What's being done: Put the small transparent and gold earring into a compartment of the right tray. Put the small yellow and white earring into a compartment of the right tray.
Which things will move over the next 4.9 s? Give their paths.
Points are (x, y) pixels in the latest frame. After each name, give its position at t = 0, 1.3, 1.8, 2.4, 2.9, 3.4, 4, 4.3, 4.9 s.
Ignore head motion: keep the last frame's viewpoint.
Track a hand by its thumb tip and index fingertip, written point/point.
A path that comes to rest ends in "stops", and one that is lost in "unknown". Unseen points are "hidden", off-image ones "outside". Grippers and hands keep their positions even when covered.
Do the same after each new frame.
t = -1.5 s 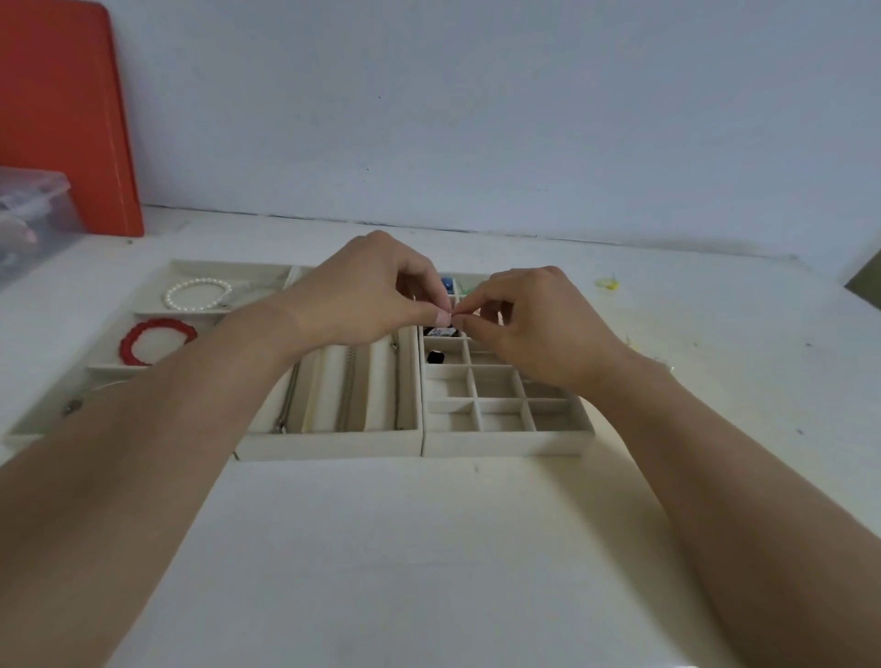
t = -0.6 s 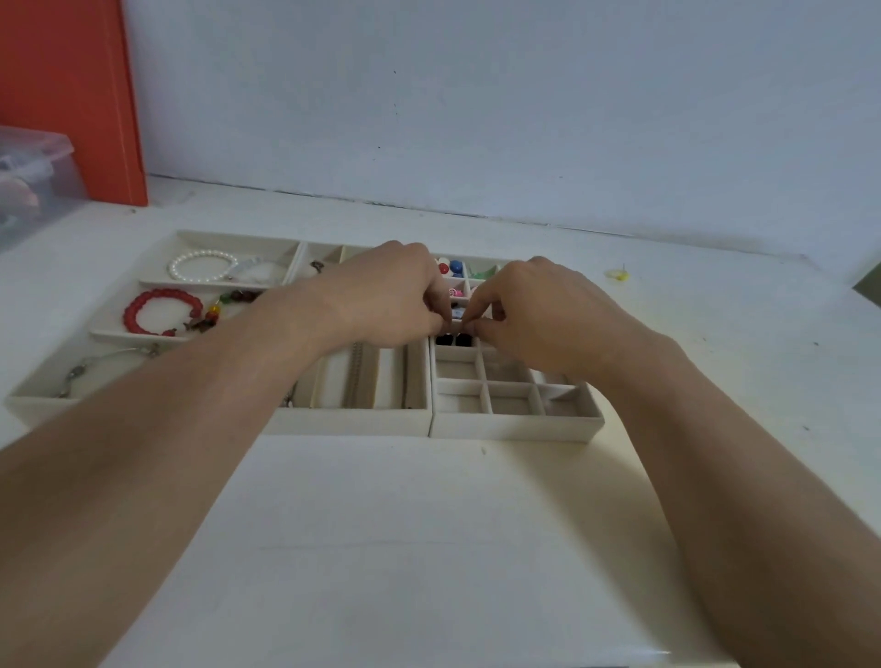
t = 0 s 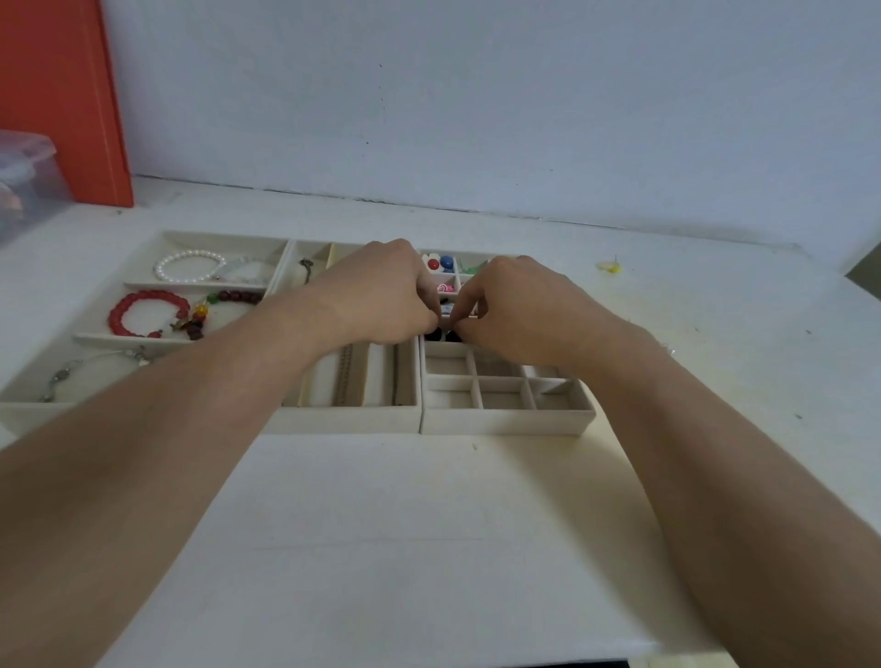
yellow and white flower earring: hidden (632, 332) (632, 332) (625, 303) (620, 276) (548, 254) (530, 227) (470, 253) hidden
yellow and white flower earring: (610, 267) (610, 267) (610, 267) (610, 267) (610, 267) (610, 267) (579, 271) (559, 274) (503, 281)
left hand: (428, 317)/(448, 324) (426, 276)/(433, 274) (563, 281)/(565, 275) (599, 292)/(605, 286) (618, 269)/(612, 274) (536, 240)/(555, 247) (512, 214)/(539, 220) (453, 242)/(482, 262) (497, 276)/(499, 275)
right hand: (452, 318)/(447, 324) (523, 239)/(519, 245) (628, 298)/(626, 298) (623, 330)/(613, 320) (611, 292)/(636, 266) (624, 272)/(614, 246) (608, 230)/(618, 258) (507, 264)/(521, 265) (501, 261)/(520, 277)

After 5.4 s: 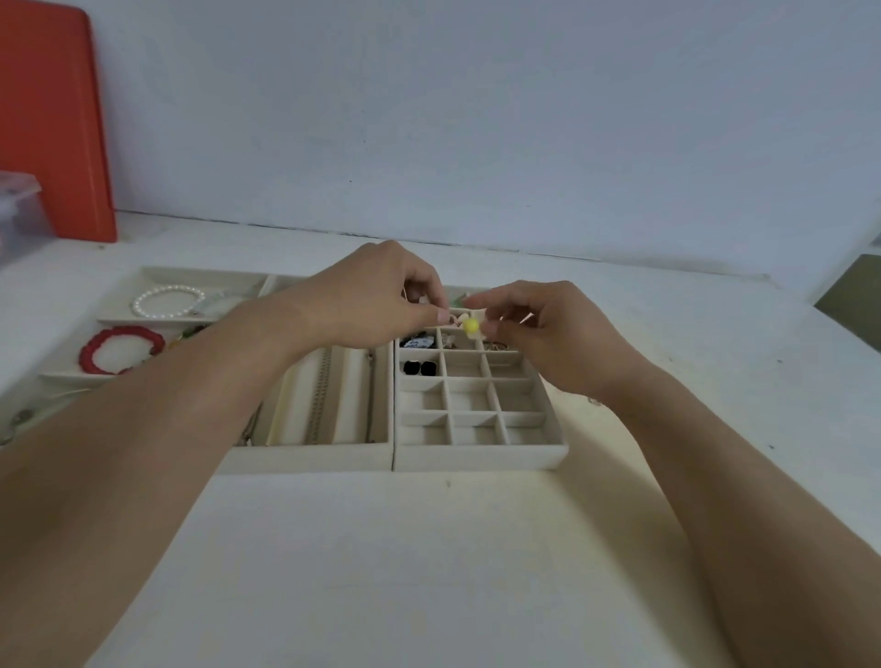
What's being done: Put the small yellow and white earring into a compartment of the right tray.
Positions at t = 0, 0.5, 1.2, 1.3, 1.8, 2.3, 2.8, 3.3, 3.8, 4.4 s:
yellow and white flower earring: hidden (432, 311) (434, 315) (435, 316) (439, 307) (444, 310) (462, 311) (477, 338) (470, 369) (467, 367)
yellow and white flower earring: (471, 325) (453, 370) stops
left hand: (454, 313)/(448, 318) (438, 294)/(446, 300) (441, 301)/(447, 307) (441, 300)/(447, 306) (440, 299)/(451, 294) (448, 314)/(449, 298) (459, 320)/(453, 306) (479, 331)/(462, 320) (463, 355)/(461, 357) (458, 356)/(457, 358)
right hand: (484, 325)/(468, 307) (462, 361)/(449, 354) (455, 362)/(463, 364) (459, 360)/(466, 365) (452, 361)/(448, 355) (451, 364)/(461, 358) (470, 321)/(475, 307) (475, 335)/(490, 334) (477, 361)/(485, 365) (467, 362)/(480, 362)

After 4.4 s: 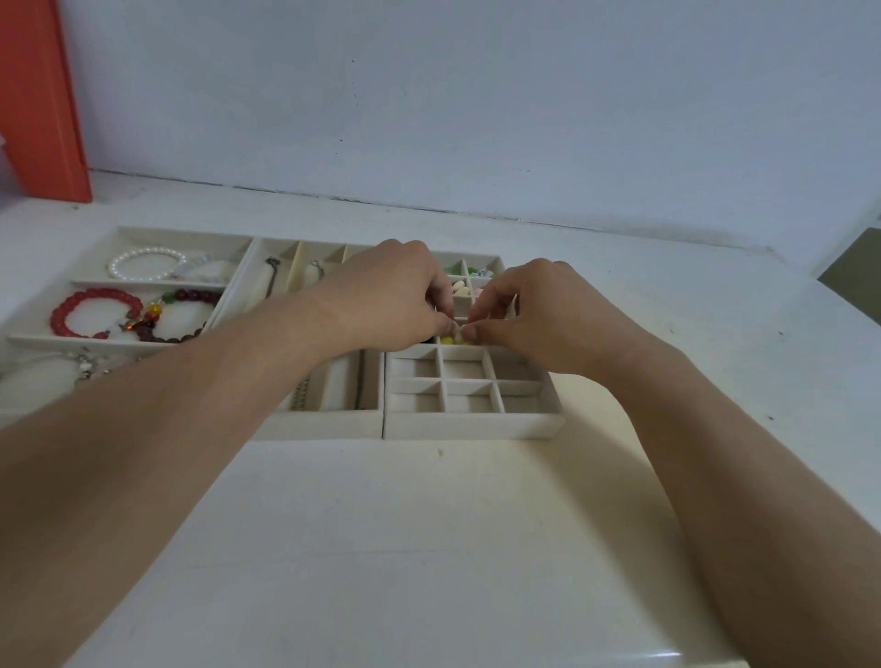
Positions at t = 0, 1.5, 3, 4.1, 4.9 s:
gold hoop earring: hidden (595, 368) (595, 368) (589, 352) (580, 356)
left hand: (453, 324)/(451, 325) (533, 282)/(532, 283) (546, 264)/(558, 266) (558, 305)/(551, 300) (553, 305)/(551, 299)
right hand: (462, 329)/(475, 329) (557, 339)/(549, 326) (606, 286)/(598, 284) (588, 343)/(592, 343) (583, 355)/(585, 345)

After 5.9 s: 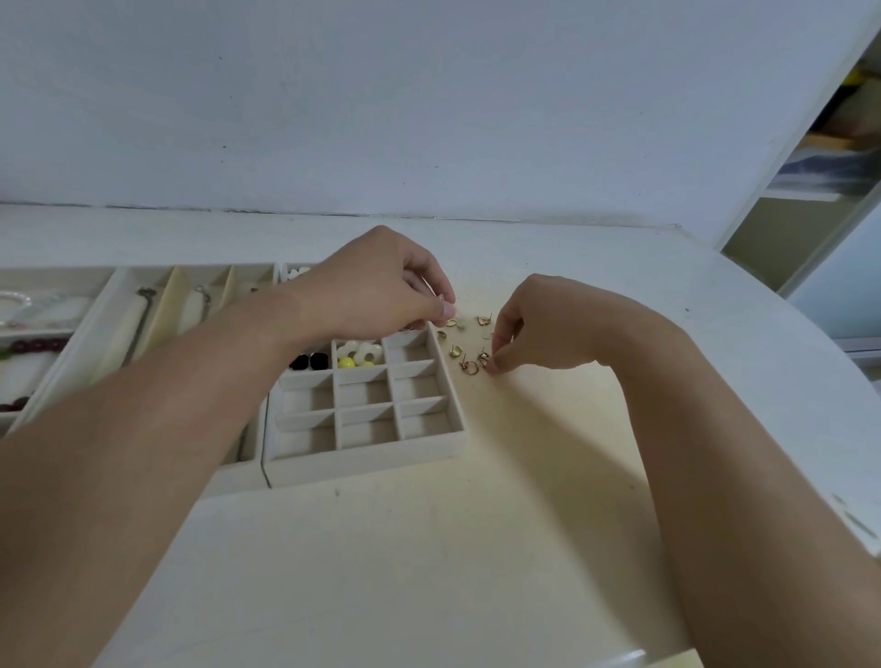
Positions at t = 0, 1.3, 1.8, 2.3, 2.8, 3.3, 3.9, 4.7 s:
small transparent and gold earring: hidden hidden hidden (465, 298) (455, 282) (456, 260) (389, 339) (395, 349)
left hand: (456, 315)/(452, 307) (455, 314)/(453, 310) (456, 312)/(458, 308) (462, 306)/(465, 304) (456, 295)/(463, 299) (433, 281)/(439, 286) (399, 246)/(403, 250) (403, 245)/(408, 249)
right hand: (484, 363)/(494, 359) (500, 348)/(485, 348) (507, 332)/(498, 325) (472, 291)/(471, 283) (462, 291)/(460, 282) (465, 261)/(470, 266) (409, 342)/(395, 344) (418, 348)/(403, 346)

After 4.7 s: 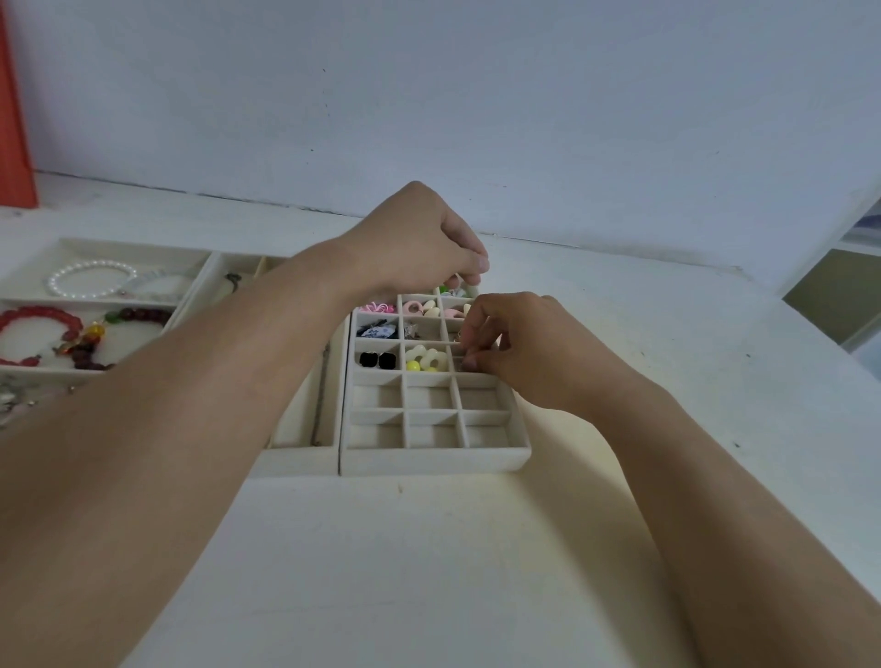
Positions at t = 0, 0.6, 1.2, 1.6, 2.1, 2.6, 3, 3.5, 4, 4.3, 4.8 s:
small transparent and gold earring: hidden hidden hidden (510, 279) (509, 284) (508, 276) (508, 280) (514, 279) (515, 286) (509, 308) (480, 344)
left hand: (482, 260)/(485, 264) (476, 271)/(485, 267) (512, 277)/(501, 289) (487, 274)/(499, 278) (496, 296)/(495, 286) (497, 295)/(506, 277) (498, 279)/(504, 281) (503, 280)/(505, 280) (509, 289)/(511, 288) (503, 308)/(506, 304) (466, 349)/(474, 351)
right hand: (480, 360)/(469, 356) (507, 292)/(515, 281) (501, 286)/(504, 278) (503, 287)/(516, 280) (502, 295)/(517, 289) (509, 285)/(514, 288) (511, 290)/(508, 301) (513, 294)/(504, 306) (517, 305)/(508, 288) (506, 326)/(504, 327) (492, 344)/(486, 350)

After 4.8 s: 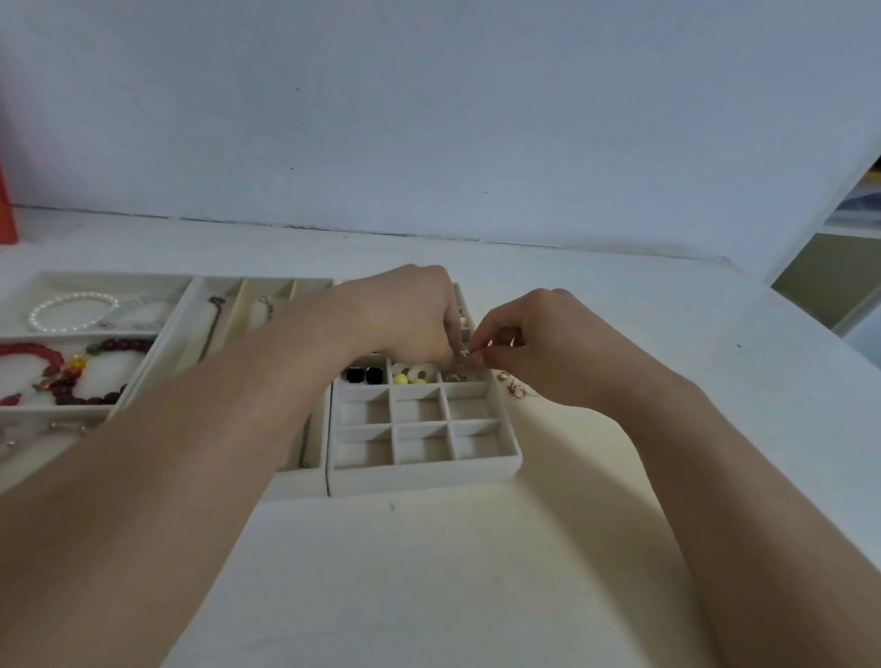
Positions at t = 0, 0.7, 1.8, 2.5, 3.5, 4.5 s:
small transparent and gold earring: (465, 353) (458, 371) (469, 376) stops
gold hoop earring: (538, 385) (538, 385) (538, 385) (522, 321) (520, 311) (517, 321)
left hand: (453, 358)/(462, 360) (434, 354)/(439, 360) (471, 322)/(470, 323) (519, 331)/(520, 335) (526, 342)/(522, 328) (529, 305)/(513, 314)
right hand: (479, 352)/(473, 358) (468, 361)/(459, 362) (535, 402)/(527, 379) (528, 330)/(531, 331) (528, 311)/(527, 323) (539, 324)/(542, 327)

